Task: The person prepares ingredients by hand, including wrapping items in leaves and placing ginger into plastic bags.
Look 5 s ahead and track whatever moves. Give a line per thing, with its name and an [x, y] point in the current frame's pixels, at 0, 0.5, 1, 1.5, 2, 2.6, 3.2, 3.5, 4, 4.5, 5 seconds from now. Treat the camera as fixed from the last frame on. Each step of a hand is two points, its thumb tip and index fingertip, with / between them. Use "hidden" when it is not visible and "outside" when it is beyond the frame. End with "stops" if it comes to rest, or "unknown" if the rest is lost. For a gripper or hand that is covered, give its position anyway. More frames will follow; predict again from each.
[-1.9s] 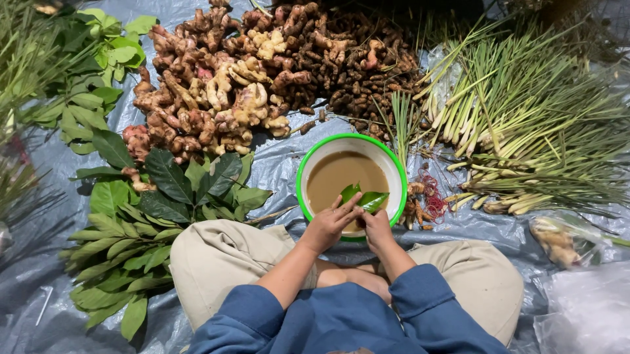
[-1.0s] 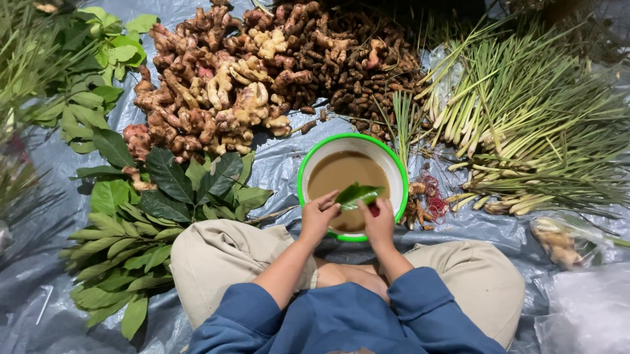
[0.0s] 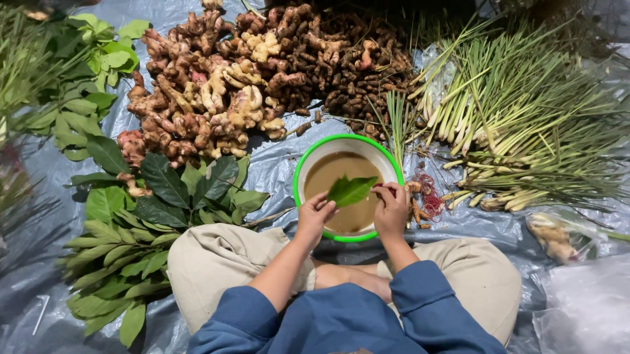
small bunch of glossy green leaves: [351, 190] [358, 196] [386, 188] [426, 205] stops
green-rimmed bowl: [348, 188] [348, 188] [348, 188] [348, 188] [348, 188] [348, 188] [348, 188] [347, 189] [346, 187] [331, 178] [321, 174]
small dark red cloth: hidden hidden hidden hidden hidden hidden [417, 195] [403, 212] [400, 211] [384, 207] [374, 201]
left hand: [334, 203]/[330, 191] [339, 204]/[335, 194] [341, 208]/[344, 200] [338, 208]/[344, 200] [337, 209]/[343, 200] [337, 208]/[343, 199] [319, 204]/[324, 187] [303, 202]/[291, 191] [301, 202]/[293, 192] [288, 195]/[278, 186] [279, 193]/[268, 184]
right hand: [384, 199]/[374, 192] [352, 202]/[354, 203] [376, 190]/[387, 193] [422, 210]/[437, 212] [418, 206]/[433, 212] [424, 200]/[438, 209] [412, 207]/[409, 188] [397, 217]/[402, 210] [395, 216]/[400, 207] [381, 212]/[384, 201] [368, 207]/[374, 194]

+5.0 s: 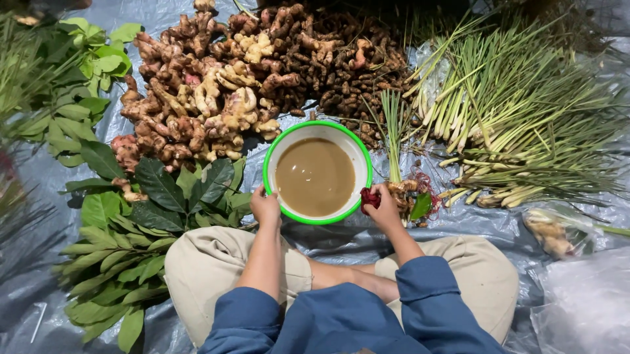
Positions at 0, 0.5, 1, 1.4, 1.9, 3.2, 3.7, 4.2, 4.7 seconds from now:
small dark red cloth: [370, 199] [353, 226] [335, 226] stops
clear plastic bag: hidden hidden hidden hidden [602, 290] outside [390, 202] [334, 191] [333, 188]
left hand: [275, 192]/[264, 184] [270, 190]/[255, 182] [270, 192]/[251, 183] [277, 180]/[273, 188] [291, 191]/[278, 168] [296, 196]/[285, 174] [343, 215]/[348, 193] [325, 203]/[315, 185] [328, 208]/[315, 195]
right hand: [364, 204]/[370, 191] [354, 235]/[358, 219] [346, 229]/[352, 219] [426, 208]/[428, 194] [574, 263]/[589, 260] [580, 247]/[603, 236] [398, 255]/[393, 255] [434, 242]/[428, 243] outside

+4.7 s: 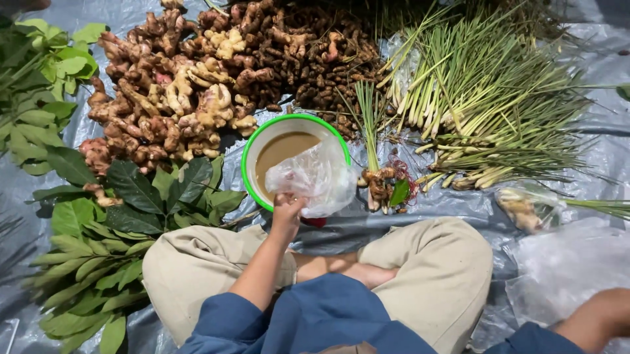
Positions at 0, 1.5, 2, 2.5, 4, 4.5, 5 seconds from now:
clear plastic bag: [311, 179] [339, 154] [370, 153] [358, 138] [357, 188] [370, 191] [374, 183]
left hand: [307, 198]/[295, 187] [337, 180]/[288, 162] [348, 194]/[340, 173] [342, 168]/[338, 168] [322, 177]/[327, 173] [336, 184]/[335, 181] [356, 199]/[349, 180]
right hand: [621, 298]/outside [360, 195]/[364, 185] [367, 188]/[374, 188] [389, 180]/[388, 170] [391, 182]/[397, 161] [413, 172]/[414, 174] [380, 197]/[400, 166]

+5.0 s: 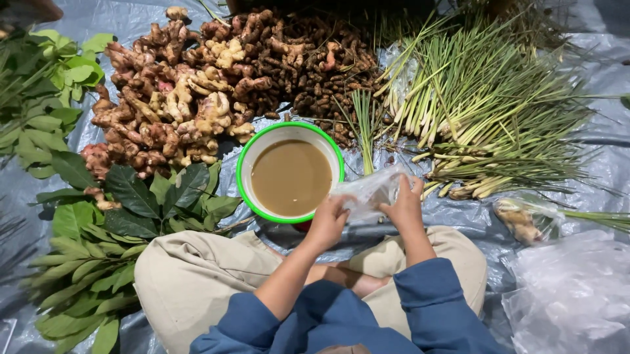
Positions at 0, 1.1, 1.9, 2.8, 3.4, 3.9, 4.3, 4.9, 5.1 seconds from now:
clear plastic bag: [370, 195] [356, 232] [355, 233] [354, 227] [353, 232] [350, 224] [353, 225] [351, 225] [348, 230]
handful of brown ginger roots: hidden [374, 193] [374, 189] [385, 185] [350, 216] [351, 220] [343, 228] stops
left hand: [351, 211]/[345, 191] [330, 237]/[335, 226] [336, 248]/[337, 226] [336, 246]/[335, 220] [344, 242]/[330, 217] [338, 240]/[328, 210] [335, 246]/[333, 214] [340, 247]/[326, 221] [340, 245]/[326, 220]
right hand: [377, 208]/[397, 177] [371, 191]/[378, 174] [366, 204]/[374, 180] [382, 200]/[389, 172] [353, 228]/[345, 203] [361, 224]/[347, 210] [347, 234]/[345, 219] [339, 228]/[344, 223] [346, 203]/[349, 205]

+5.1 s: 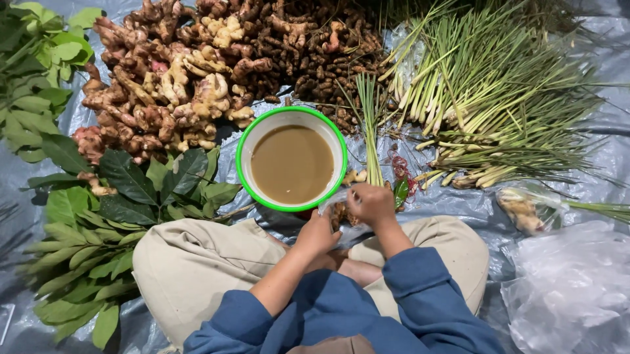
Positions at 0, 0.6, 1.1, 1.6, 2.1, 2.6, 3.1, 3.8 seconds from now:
pale yellow ginger piece: [355, 177] [355, 177] [355, 177] [357, 173] [347, 210] stops
left hand: [342, 233]/[327, 208] [342, 234]/[329, 212] [342, 234]/[331, 212] [339, 226]/[331, 204] [341, 225]/[332, 198] [340, 227]/[336, 201] [337, 223]/[335, 205] [335, 223]/[333, 205]
right hand: [348, 191]/[352, 193] [358, 189]/[362, 167] [358, 188]/[360, 178] [364, 177]/[366, 171] [361, 210]/[359, 207] [361, 202]/[362, 202] [396, 190]/[402, 192] [438, 175]/[443, 162]

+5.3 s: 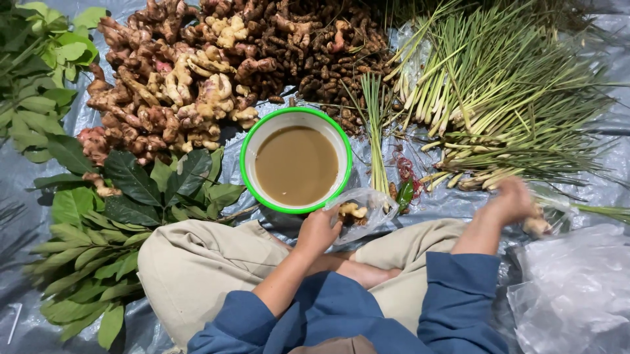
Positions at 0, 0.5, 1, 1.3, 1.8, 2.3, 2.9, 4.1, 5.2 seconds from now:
small bunch of glossy green leaves: [405, 196] [405, 196] [405, 196] [405, 196] [405, 196] [405, 196] [405, 196] [409, 175] [350, 230]
right hand: [501, 182]/[521, 185] [500, 174]/[500, 177] [400, 161]/[400, 158] [387, 159]/[389, 158] [389, 120]/[392, 116] [503, 59]/[504, 61] [496, 98]/[514, 92] [401, 183]/[408, 188] [360, 236]/[356, 226]

